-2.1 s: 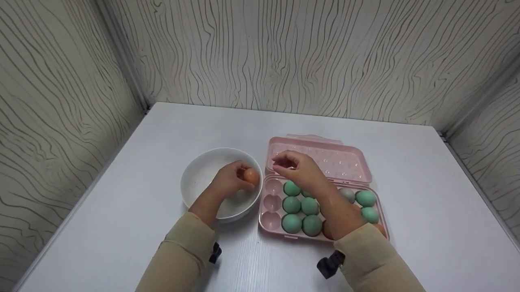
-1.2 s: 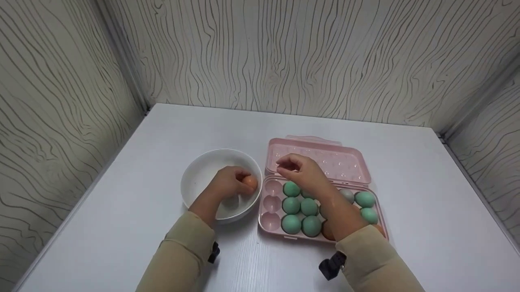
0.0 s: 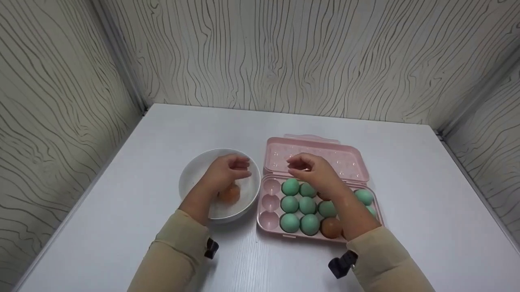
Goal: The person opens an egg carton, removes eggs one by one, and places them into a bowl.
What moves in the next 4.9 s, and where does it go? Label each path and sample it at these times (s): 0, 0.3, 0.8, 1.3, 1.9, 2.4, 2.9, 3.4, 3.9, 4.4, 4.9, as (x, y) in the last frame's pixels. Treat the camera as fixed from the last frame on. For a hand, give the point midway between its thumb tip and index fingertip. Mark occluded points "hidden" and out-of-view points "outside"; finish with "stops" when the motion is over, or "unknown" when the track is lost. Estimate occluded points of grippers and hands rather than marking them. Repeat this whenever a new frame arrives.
green egg: (289, 222) (289, 222) (289, 222) (289, 222) (289, 222) (288, 222) (290, 219) (296, 194) (286, 179) (279, 174) (276, 172)
left hand: (257, 174) (260, 173) (264, 179) (264, 180) (265, 182) (265, 182) (266, 183) (272, 184) (282, 185) (286, 182) (286, 181)
right hand: (294, 173) (301, 177) (307, 194) (301, 214) (295, 228) (291, 228) (294, 222) (301, 200) (291, 186) (283, 182) (280, 180)

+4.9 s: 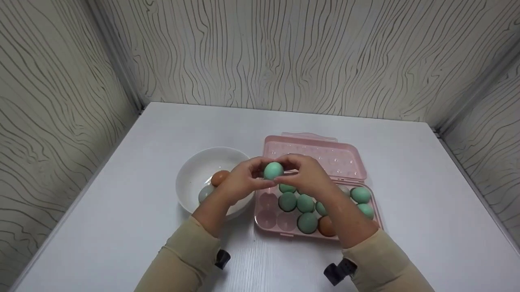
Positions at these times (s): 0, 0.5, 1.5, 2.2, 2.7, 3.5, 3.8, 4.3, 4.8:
green egg: (273, 171) (265, 169) (242, 172) (246, 178) (246, 181) (233, 194) stops
left hand: (284, 179) (276, 177) (253, 180) (256, 186) (255, 185) (252, 181) (252, 178) (257, 169) (267, 175)
right hand: (278, 178) (284, 174) (303, 175) (303, 177) (303, 178) (304, 178) (306, 178) (308, 184) (297, 194)

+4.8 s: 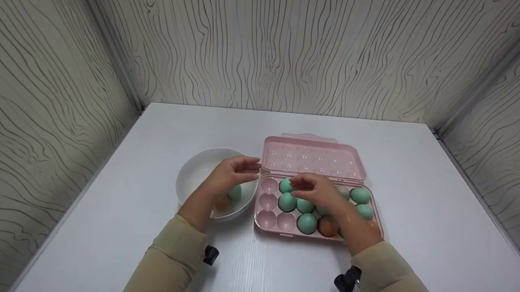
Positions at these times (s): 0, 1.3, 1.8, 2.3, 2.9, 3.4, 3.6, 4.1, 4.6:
green egg: (287, 202) (286, 202) (288, 190) (285, 177) (275, 175) (268, 173) (260, 171) (241, 164) (239, 165)
left hand: (267, 175) (270, 182) (269, 181) (273, 181) (282, 182) (279, 180) (272, 177) (250, 171) (249, 172)
right hand: (297, 194) (290, 207) (293, 197) (290, 184) (278, 183) (274, 180) (277, 177) (284, 175) (286, 176)

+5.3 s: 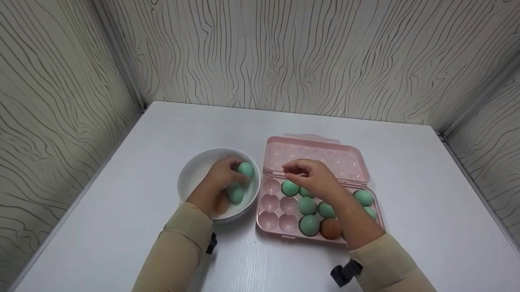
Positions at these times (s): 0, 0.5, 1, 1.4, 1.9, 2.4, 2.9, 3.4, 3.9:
green egg: (245, 170) (246, 174) (239, 192) stops
left hand: (253, 179) (253, 180) (251, 177) (254, 174) (258, 169) (268, 170) (275, 173) stops
right hand: (290, 180) (290, 181) (292, 181) (293, 181) (300, 179) (304, 177) (299, 184) (298, 190) (294, 192)

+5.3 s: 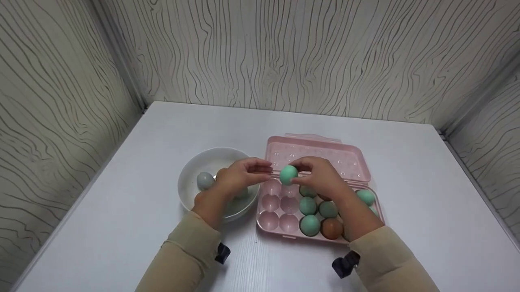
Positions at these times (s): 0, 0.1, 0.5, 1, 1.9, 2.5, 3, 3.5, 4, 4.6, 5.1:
green egg: (288, 174) (286, 174) (279, 171) (275, 170) (247, 184) (244, 193) (244, 196) (237, 203) stops
left hand: (278, 178) (279, 178) (285, 180) (285, 177) (257, 192) (253, 202) (252, 205) (249, 198) (252, 190) (261, 180) (262, 182)
right hand: (294, 181) (292, 180) (284, 178) (280, 177) (294, 169) (294, 172) (293, 173) (292, 174) (296, 174) (310, 181) (322, 210)

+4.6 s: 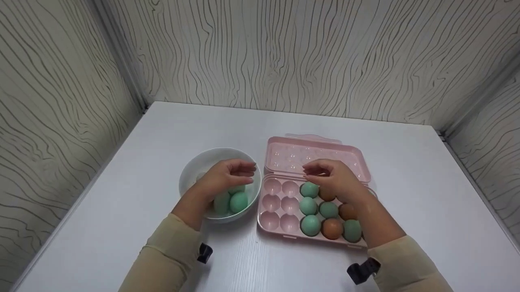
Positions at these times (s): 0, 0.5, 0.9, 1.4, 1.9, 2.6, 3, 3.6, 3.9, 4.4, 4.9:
green egg: (310, 225) (310, 225) (310, 225) (308, 226) (309, 225) (310, 204) (304, 187) (286, 175) (283, 174) (279, 174) (263, 168)
left hand: (262, 179) (262, 182) (264, 183) (269, 183) (271, 184) (273, 184) (280, 186) (293, 184) (294, 183) (292, 182) (275, 176)
right hand: (310, 181) (322, 210) (320, 226) (312, 230) (314, 233) (315, 210) (308, 193) (290, 181) (287, 181) (288, 179) (294, 177)

